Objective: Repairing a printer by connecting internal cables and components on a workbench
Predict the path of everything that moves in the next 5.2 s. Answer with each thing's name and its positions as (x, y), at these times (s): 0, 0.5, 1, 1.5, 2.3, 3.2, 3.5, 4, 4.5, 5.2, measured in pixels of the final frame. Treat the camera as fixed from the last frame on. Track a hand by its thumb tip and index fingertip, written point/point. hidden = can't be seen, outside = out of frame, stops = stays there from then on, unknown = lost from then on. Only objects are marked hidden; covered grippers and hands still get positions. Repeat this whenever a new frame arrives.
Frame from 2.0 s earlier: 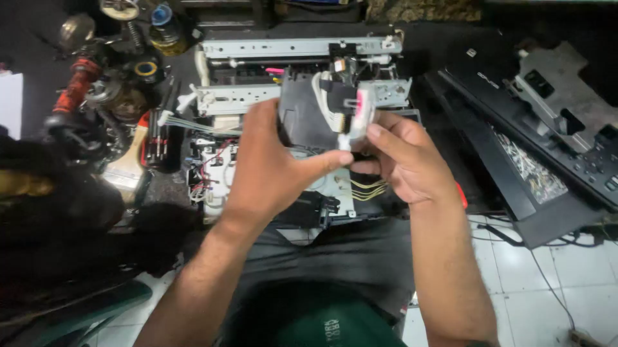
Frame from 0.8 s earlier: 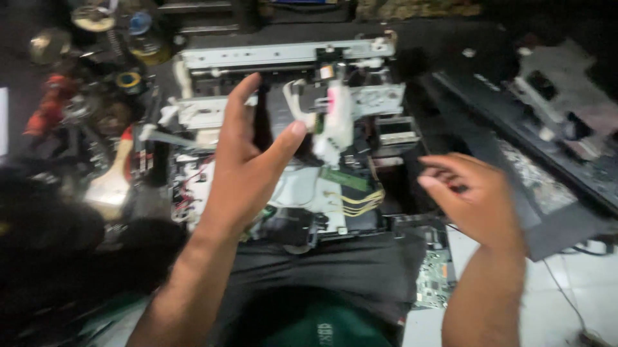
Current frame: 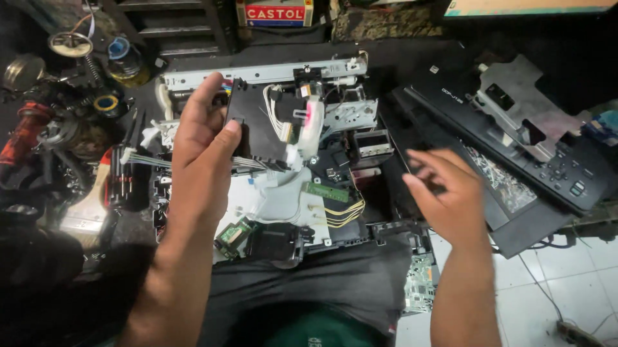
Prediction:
black ink cartridge holder with white plastic end and wires: (276, 121) (273, 138) (277, 139) (274, 138) (278, 142) (283, 145) (284, 147) (286, 148) (289, 150) (288, 153)
small white notched plastic clip: hidden (389, 153) (384, 182) (376, 188) (348, 194) (330, 134) (320, 131) (321, 129) (323, 131) (337, 138)
left hand: (234, 123)/(219, 77) (230, 130)/(239, 107) (232, 128)/(243, 107) (230, 128)/(243, 109) (235, 134)/(244, 111) (242, 137)/(252, 115) (242, 138)/(253, 117) (245, 136)/(256, 115) stops
right hand: (407, 175)/(409, 154) (396, 158)/(394, 154) (392, 184)/(392, 175) (371, 198)/(377, 167) (340, 205)/(346, 182) (311, 168)/(330, 125) (306, 170)/(325, 130) (306, 173)/(322, 136) (307, 167)/(324, 134) (315, 169)/(323, 148)

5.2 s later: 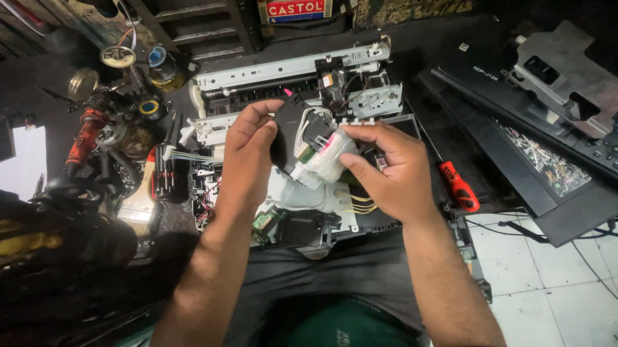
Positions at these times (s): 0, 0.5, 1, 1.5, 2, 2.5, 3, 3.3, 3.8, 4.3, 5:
black ink cartridge holder with white plastic end and wires: (311, 141) (310, 142) (307, 139) (312, 139) (315, 142) (311, 142) (306, 156) (302, 158) stops
small white notched plastic clip: (357, 122) (350, 125) (348, 129) (346, 127) (346, 120) (401, 167) (371, 195) (355, 194) (337, 188) (328, 188) (329, 186)
left hand: (273, 126)/(283, 106) (274, 126)/(285, 106) (274, 126)/(287, 106) (304, 132)/(290, 109) (296, 121)/(300, 131) (272, 125)/(283, 133) (264, 152)/(276, 152) (261, 153)/(272, 152) stops
right hand: (337, 154)/(344, 133) (333, 157)/(345, 131) (343, 148)/(344, 135) (348, 138)/(346, 129) (351, 137)/(347, 120) (406, 173)/(412, 160) (381, 194)/(389, 185) (355, 204)/(365, 184) (344, 192)/(348, 180) (332, 193)/(336, 180) (335, 187)/(335, 178)

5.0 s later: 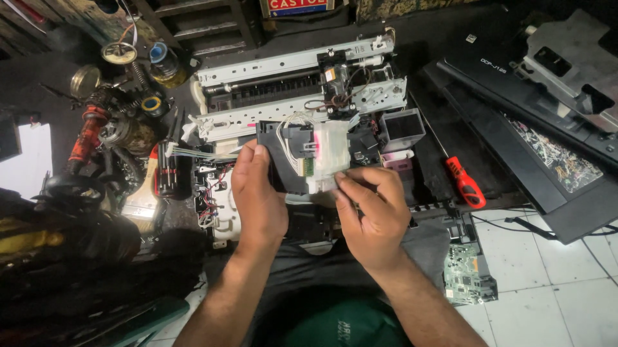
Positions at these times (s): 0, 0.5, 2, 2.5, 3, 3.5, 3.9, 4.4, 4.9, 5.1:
right hand: (335, 183)/(335, 174) (340, 185)/(335, 180) (339, 182)/(333, 184) (336, 185)/(331, 183) (343, 183)/(331, 180) (340, 189)/(338, 184) (336, 192)/(337, 184) (332, 193)/(332, 185) (331, 193)/(327, 185) (327, 192)/(322, 187)

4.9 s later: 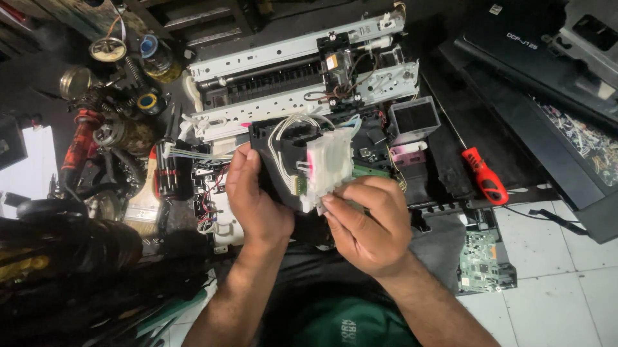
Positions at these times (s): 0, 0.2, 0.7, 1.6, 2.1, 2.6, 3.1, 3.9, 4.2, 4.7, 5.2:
black ink cartridge holder with white plastic end and wires: (301, 164) (300, 165) (300, 164) (298, 159) (293, 156) (297, 156) (295, 158) (297, 155) (296, 154) (290, 156) (290, 155)
small white notched plastic clip: (324, 200) (322, 201) (324, 200) (326, 197) (320, 180) (315, 187) (313, 190) (319, 191) (314, 191) (310, 188) (307, 187)
right hand: (330, 204)/(326, 195) (327, 201)/(320, 198) (328, 201)/(322, 201) (334, 187)/(324, 191) (333, 173)/(320, 174) (327, 180)/(320, 178) (325, 183)/(316, 179) (320, 190)/(324, 187) (317, 188)/(318, 185) (318, 187)/(310, 180) (294, 213)/(307, 186)

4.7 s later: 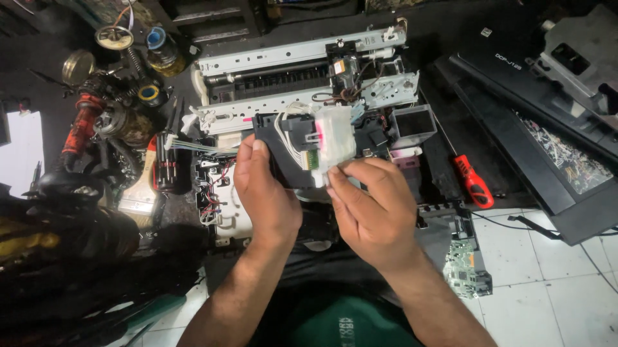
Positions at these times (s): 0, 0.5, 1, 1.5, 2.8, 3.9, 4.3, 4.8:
black ink cartridge holder with white plastic end and wires: (304, 148) (303, 148) (305, 149) (300, 147) (297, 149) (302, 127) (311, 121) (309, 125)
small white notched plastic clip: (327, 177) (323, 177) (338, 174) (331, 176) (331, 183) (346, 148) (362, 144) (351, 151)
left hand: (256, 142)/(267, 140) (254, 139)/(266, 139) (258, 142)/(267, 139) (251, 142)/(262, 139) (242, 143)/(255, 141) (251, 128)/(264, 118) (299, 144)/(280, 107) (284, 143)/(275, 113)
right hand: (334, 177)/(329, 170) (308, 202)/(323, 176) (357, 167)/(357, 131) (347, 166)/(335, 148) (346, 175)/(344, 165) (352, 153)/(354, 140) (365, 144)/(366, 140) (360, 150)/(362, 151)

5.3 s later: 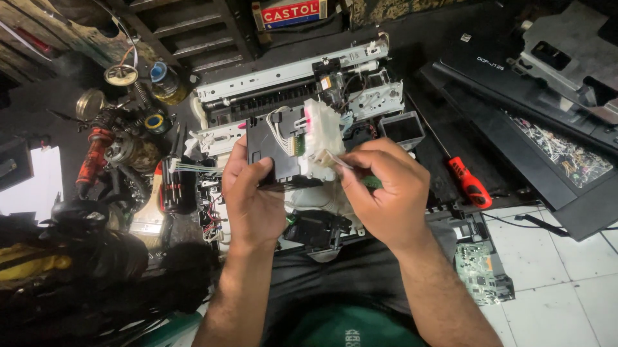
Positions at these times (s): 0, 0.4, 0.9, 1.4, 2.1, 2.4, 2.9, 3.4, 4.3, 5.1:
black ink cartridge holder with white plastic end and wires: (293, 144) (296, 144) (296, 148) (294, 153) (296, 156) (298, 157) (297, 155) (295, 155) (301, 158) (301, 161)
small white notched plastic clip: (335, 160) (337, 165) (336, 169) (333, 173) (334, 175) (334, 178) (328, 176) (325, 176) (337, 181) (338, 180)
left hand: (269, 160)/(264, 135) (268, 163)/(261, 138) (271, 164)/(263, 136) (266, 169)/(258, 143) (270, 171)/(262, 143) (272, 172)/(263, 144) (270, 170)/(262, 143) (272, 171)/(262, 145) (278, 172)/(269, 142) (271, 173)/(267, 145)
right hand: (341, 160)/(343, 161) (339, 160)/(347, 168) (334, 165)/(340, 170) (330, 174)/(339, 173) (335, 171)/(335, 169) (337, 175)/(337, 173) (342, 177)/(330, 173) (334, 176)/(327, 171) (344, 176)/(340, 176) (343, 175)/(341, 175)

